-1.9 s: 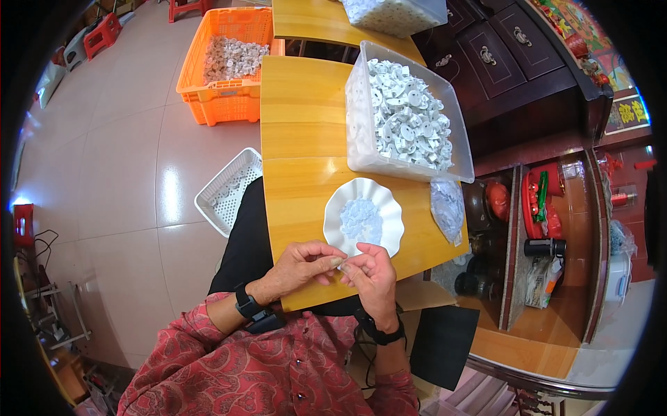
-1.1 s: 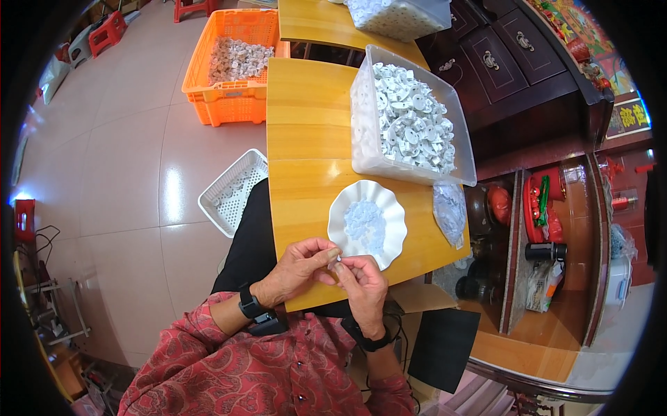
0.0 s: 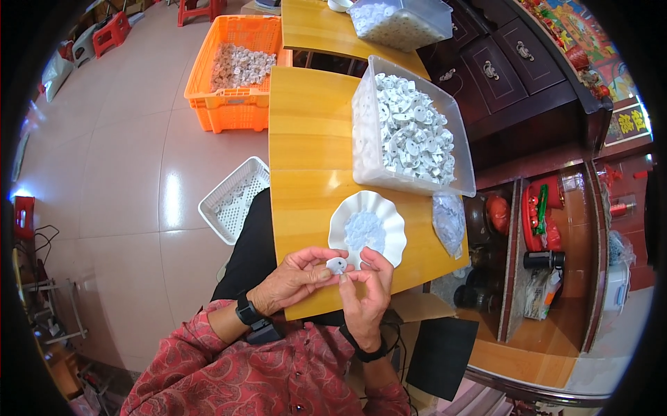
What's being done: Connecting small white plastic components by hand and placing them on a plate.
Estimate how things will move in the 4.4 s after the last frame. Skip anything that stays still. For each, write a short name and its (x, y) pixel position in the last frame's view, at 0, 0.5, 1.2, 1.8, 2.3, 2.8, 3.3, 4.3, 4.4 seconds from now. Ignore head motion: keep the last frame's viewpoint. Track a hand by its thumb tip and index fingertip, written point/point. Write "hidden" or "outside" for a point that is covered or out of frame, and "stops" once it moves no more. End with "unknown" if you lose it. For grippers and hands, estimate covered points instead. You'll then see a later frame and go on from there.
round white plastic component: (336, 265) (335, 266) (330, 266) (326, 264) (327, 263) (249, 207) hidden hidden hidden
left hand: (325, 268)/(338, 253) (323, 270)/(335, 252) (327, 276)/(332, 261) (324, 274)/(329, 257) (322, 271)/(328, 255) (243, 202)/(247, 201) (232, 195)/(234, 195) (319, 269)/(326, 269) (319, 267)/(326, 268)
right hand: (345, 277)/(351, 275) (341, 277)/(347, 276) (336, 273)/(342, 274) (332, 271)/(338, 272) (333, 270)/(337, 270) (398, 209)/(402, 204) (412, 161)/(413, 160) (363, 264)/(362, 253) (363, 262)/(361, 251)

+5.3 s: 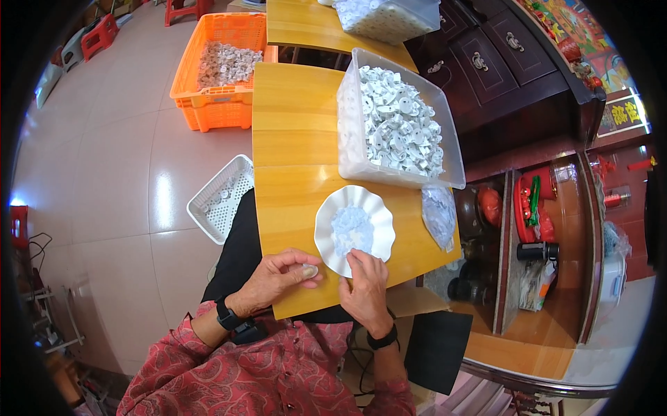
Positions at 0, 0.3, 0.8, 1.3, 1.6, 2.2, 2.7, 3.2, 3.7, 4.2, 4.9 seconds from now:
round white plastic component: (311, 270) (312, 271) (315, 270) (321, 267) (323, 266) (322, 265) (322, 266) (322, 265) (320, 264) (314, 261) hidden
tiny pale plastic insert: hidden hidden (349, 267) (345, 266) (334, 268) hidden hidden hidden hidden hidden hidden
left hand: (312, 271)/(321, 262) (311, 269)/(318, 262) (309, 265)/(320, 258) (311, 260)/(324, 254) (311, 257)/(325, 253) (309, 259)/(322, 253) (309, 264)/(319, 255) (312, 268)/(319, 257) (310, 266)/(316, 257) (306, 262)/(311, 254) (222, 198)/(224, 198)
right hand: (349, 276)/(350, 256) (344, 279)/(346, 272) (353, 264)/(354, 258) (352, 266)/(351, 258) (338, 269)/(338, 261) (330, 272)/(335, 268) (330, 271)/(335, 269) (327, 271)/(333, 269) (327, 269)/(332, 268) (323, 263)/(326, 262) (402, 161)/(407, 154)

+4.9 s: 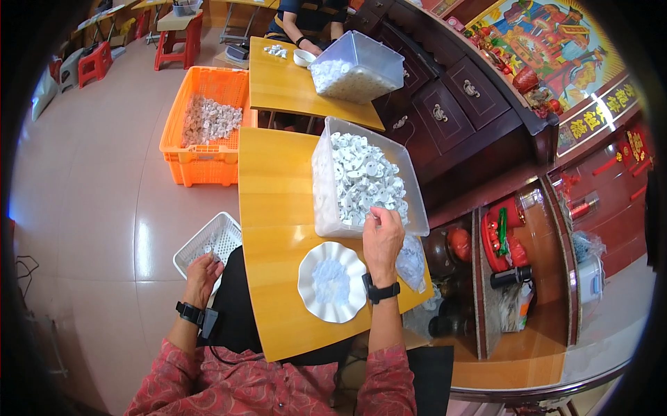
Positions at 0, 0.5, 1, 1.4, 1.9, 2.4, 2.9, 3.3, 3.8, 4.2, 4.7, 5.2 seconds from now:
round white plastic component: hidden hidden (290, 300) (284, 312) (280, 311) (282, 312) (285, 312) (289, 313) (295, 313) (301, 311) stops
tiny pale plastic insert: hidden hidden hidden hidden hidden hidden hidden hidden (335, 310) (323, 312) (313, 311) (316, 313)
left hand: (209, 253)/(211, 252) (221, 252)/(224, 252) (284, 306)/(292, 289) (287, 319)/(293, 306) (285, 318)/(290, 305) (287, 319)/(292, 306) (289, 320)/(294, 308) unknown
right hand: (370, 217)/(374, 211) (370, 206)/(373, 205) (301, 304)/(302, 303) (337, 303)/(338, 299) (342, 308)/(339, 301) (328, 325)/(328, 316) (325, 328)/(333, 312) (326, 323)/(328, 313) (338, 311)/(340, 310) (328, 312)/(328, 308) (316, 313)/(316, 313) (321, 313)/(320, 310)

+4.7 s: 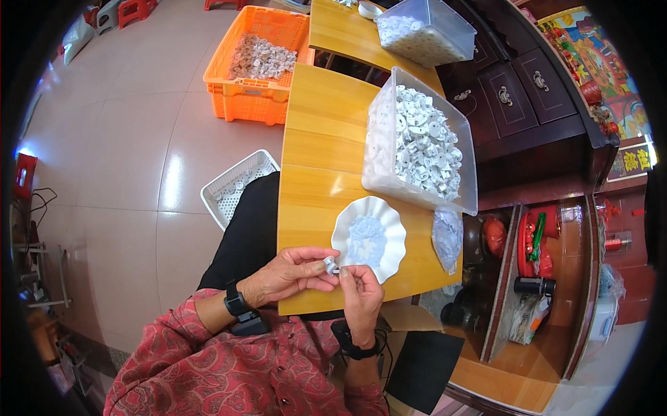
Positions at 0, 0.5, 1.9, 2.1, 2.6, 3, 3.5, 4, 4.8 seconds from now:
round white plastic component: (331, 265) (328, 266) (329, 273) (327, 273) (327, 267) (321, 267) (318, 261) hidden hidden
left hand: (319, 262)/(337, 254) (328, 278)/(335, 253) (324, 284)/(334, 263) (324, 283)/(334, 262) (323, 276)/(332, 257) (320, 279)/(331, 260) (314, 272)/(324, 254) (238, 190)/(237, 185) (294, 230)/(304, 214)
right hand: (344, 272)/(344, 272) (349, 273)/(349, 270) (340, 277)/(345, 276) (338, 275)/(343, 274) (339, 271)/(340, 270) (332, 268)/(335, 267) (329, 261)/(331, 260) (416, 190)/(417, 188) (380, 219)/(379, 216)

